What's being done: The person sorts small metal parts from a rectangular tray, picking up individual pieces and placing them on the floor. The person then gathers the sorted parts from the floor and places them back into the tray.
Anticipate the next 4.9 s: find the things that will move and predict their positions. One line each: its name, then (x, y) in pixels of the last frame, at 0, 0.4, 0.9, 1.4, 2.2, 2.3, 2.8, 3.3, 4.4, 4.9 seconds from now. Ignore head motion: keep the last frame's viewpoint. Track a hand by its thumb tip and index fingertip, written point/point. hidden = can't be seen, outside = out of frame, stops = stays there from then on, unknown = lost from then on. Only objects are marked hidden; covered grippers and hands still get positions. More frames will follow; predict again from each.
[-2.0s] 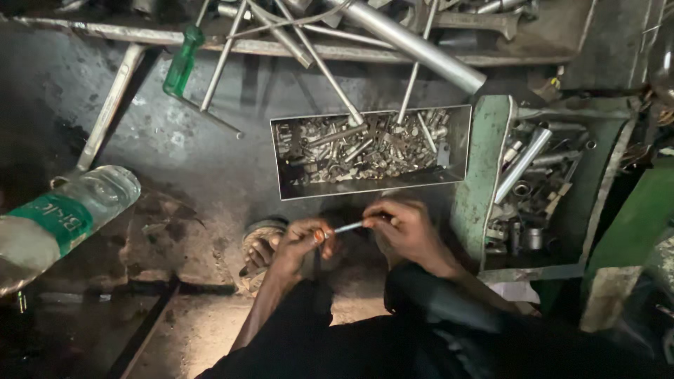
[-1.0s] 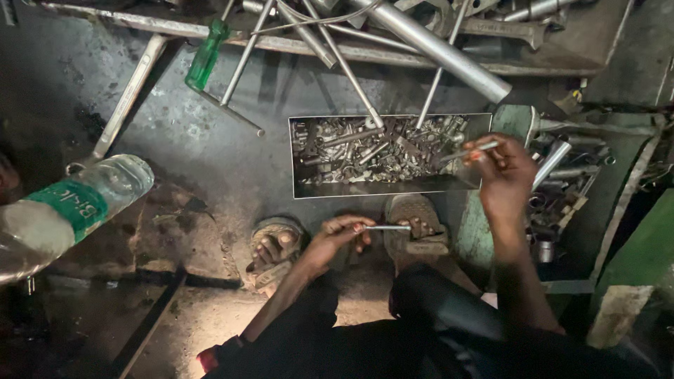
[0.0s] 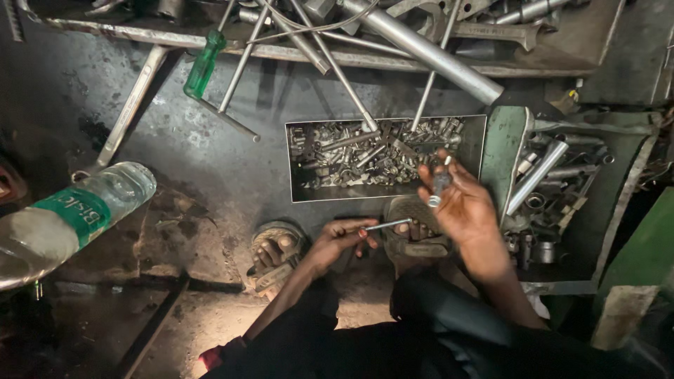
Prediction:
long thick silver bolt: (440, 181) (432, 186) (430, 190) (460, 171) (486, 162) (498, 162) (483, 169) (410, 157) stops
right hand: (453, 168)/(442, 154) (445, 173)/(436, 147) (434, 191)/(428, 152) (471, 188)/(472, 164) (501, 162)/(513, 157) (509, 161)/(518, 156) (489, 161)/(483, 148) (463, 161)/(459, 157) (458, 154)/(454, 131) (459, 158)/(453, 148)

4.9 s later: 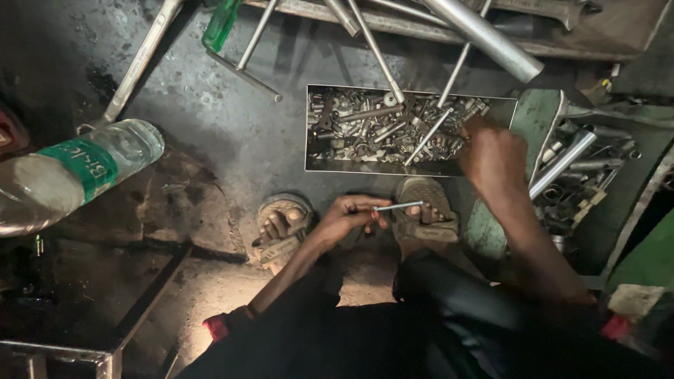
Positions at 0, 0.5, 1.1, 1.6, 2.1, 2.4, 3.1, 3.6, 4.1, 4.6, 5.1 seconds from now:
short round-headed bolt: hidden hidden hidden (499, 177) (476, 185) (474, 183) (454, 185) (440, 188) (448, 202) (456, 213) (459, 212)
left hand: (377, 216)/(392, 202) (374, 218)/(388, 204) (375, 217)/(388, 203) (373, 218)/(386, 205) (369, 218)/(382, 207) stops
right hand: (474, 145)/(468, 135) (487, 138)/(493, 124) (456, 136)/(460, 137) (472, 166)/(474, 164) (477, 194)/(473, 176) (478, 192)/(469, 174) (458, 185)/(461, 184) (450, 192)/(450, 175) (458, 207)/(451, 193) (459, 216)/(456, 205) (466, 211)/(451, 207)

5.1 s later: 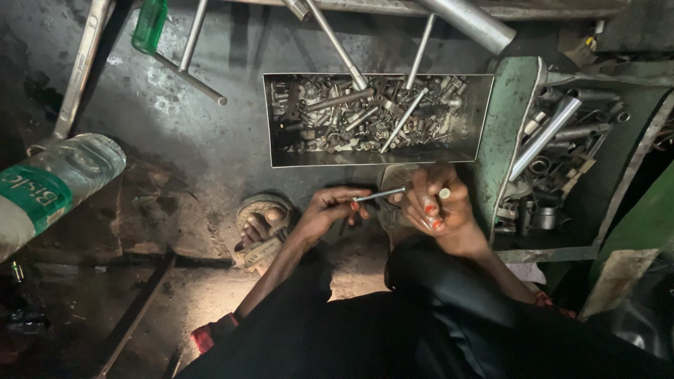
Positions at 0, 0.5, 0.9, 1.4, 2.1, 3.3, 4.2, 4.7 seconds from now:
long thin silver bolt: (379, 195) (380, 195) (381, 194) (379, 195) (372, 194) (357, 196) (345, 208) (343, 225)
short round-headed bolt: (444, 194) (478, 179) hidden hidden hidden hidden hidden hidden
left hand: (354, 207)/(368, 191) (354, 208)/(368, 192) (355, 207)/(369, 193) (355, 208)/(367, 192) (345, 196)/(356, 187) (340, 204)/(344, 173) (330, 188)/(338, 169) (322, 191)/(339, 166)
right hand: (452, 192)/(436, 189) (478, 176)/(460, 182) (478, 130)/(469, 133) (469, 133)/(479, 116) (404, 202)/(400, 185) (391, 216)/(387, 214) (377, 228)/(374, 225) (374, 230)/(373, 230)

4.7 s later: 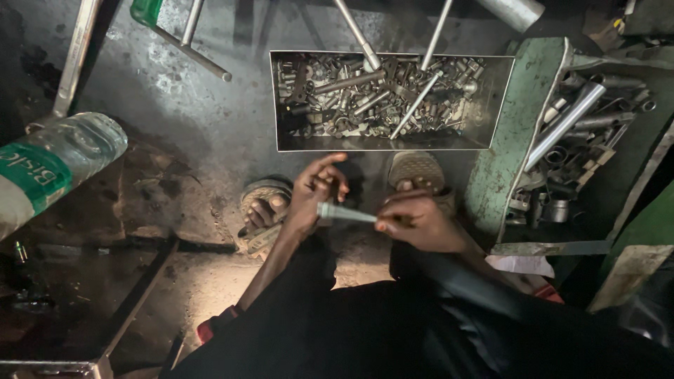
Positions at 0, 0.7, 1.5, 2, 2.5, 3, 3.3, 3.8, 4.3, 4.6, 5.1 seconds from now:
long thin silver bolt: (348, 214) (354, 187) (347, 211) (352, 189) (347, 200) (352, 198) (412, 117) (412, 126) (412, 135) stops
left hand: (327, 178)/(345, 153) (328, 188)/(346, 152) (338, 185)/(347, 154) (334, 195)/(345, 149) (337, 199)/(349, 152) (343, 182)/(341, 153) (299, 196)/(293, 170) (287, 196)/(280, 176) stops
right hand: (379, 219)/(378, 219) (380, 215)/(379, 213) (376, 226)/(378, 222) (377, 215)/(377, 214) (373, 224)/(375, 220) (380, 214)/(380, 212) (438, 136)/(438, 135) (385, 111)/(378, 96) (430, 103)/(415, 96) (383, 111)/(380, 96) (435, 95)/(422, 86)

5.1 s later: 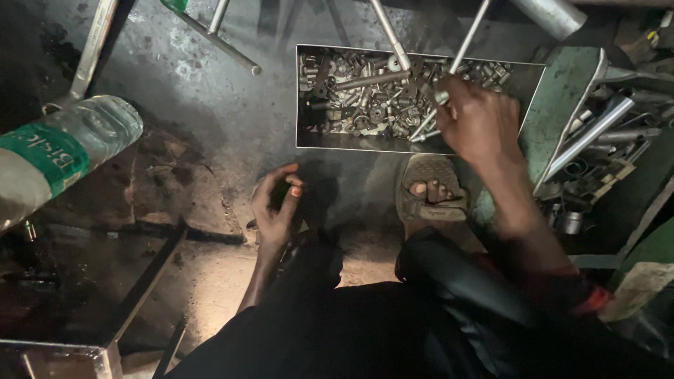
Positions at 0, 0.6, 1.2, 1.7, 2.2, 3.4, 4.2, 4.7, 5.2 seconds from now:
handful of small nuts and bolts: hidden hidden (431, 126) hidden hidden hidden hidden (383, 107) (368, 118)
left hand: (297, 186)/(293, 167) (298, 187)/(294, 167) (301, 185)/(297, 166) (300, 184)/(296, 166) (301, 183)/(297, 166) (271, 230)/(267, 216) (267, 223)/(268, 211) stops
right hand: (452, 97)/(440, 87) (424, 104)/(414, 97) (431, 125)/(429, 117) (407, 91)/(382, 87) (395, 91)/(383, 89) (414, 124)/(392, 123) (382, 91)/(366, 88) (369, 91)/(362, 101) (378, 105)/(343, 96)

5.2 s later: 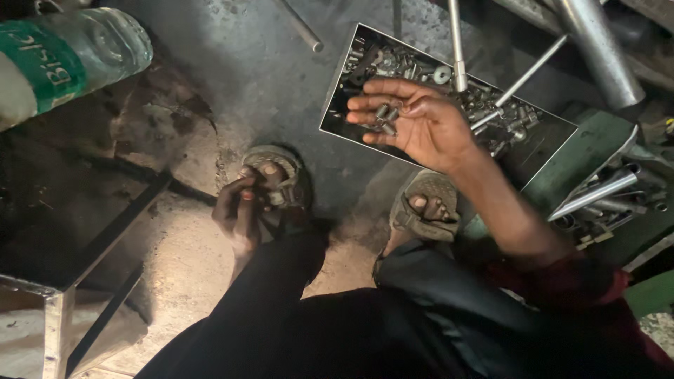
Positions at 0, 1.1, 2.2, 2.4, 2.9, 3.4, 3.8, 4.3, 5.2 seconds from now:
handful of small nuts and bolts: (386, 118) hidden hidden hidden (419, 113) hidden hidden hidden hidden
right hand: (400, 108)/(368, 87) (385, 92)/(381, 92) (386, 99)/(393, 96) (389, 94)/(395, 94) (420, 93)/(414, 96) (407, 94)/(408, 58) (392, 89)/(376, 50) (363, 104)/(369, 93) (359, 122)/(355, 101)

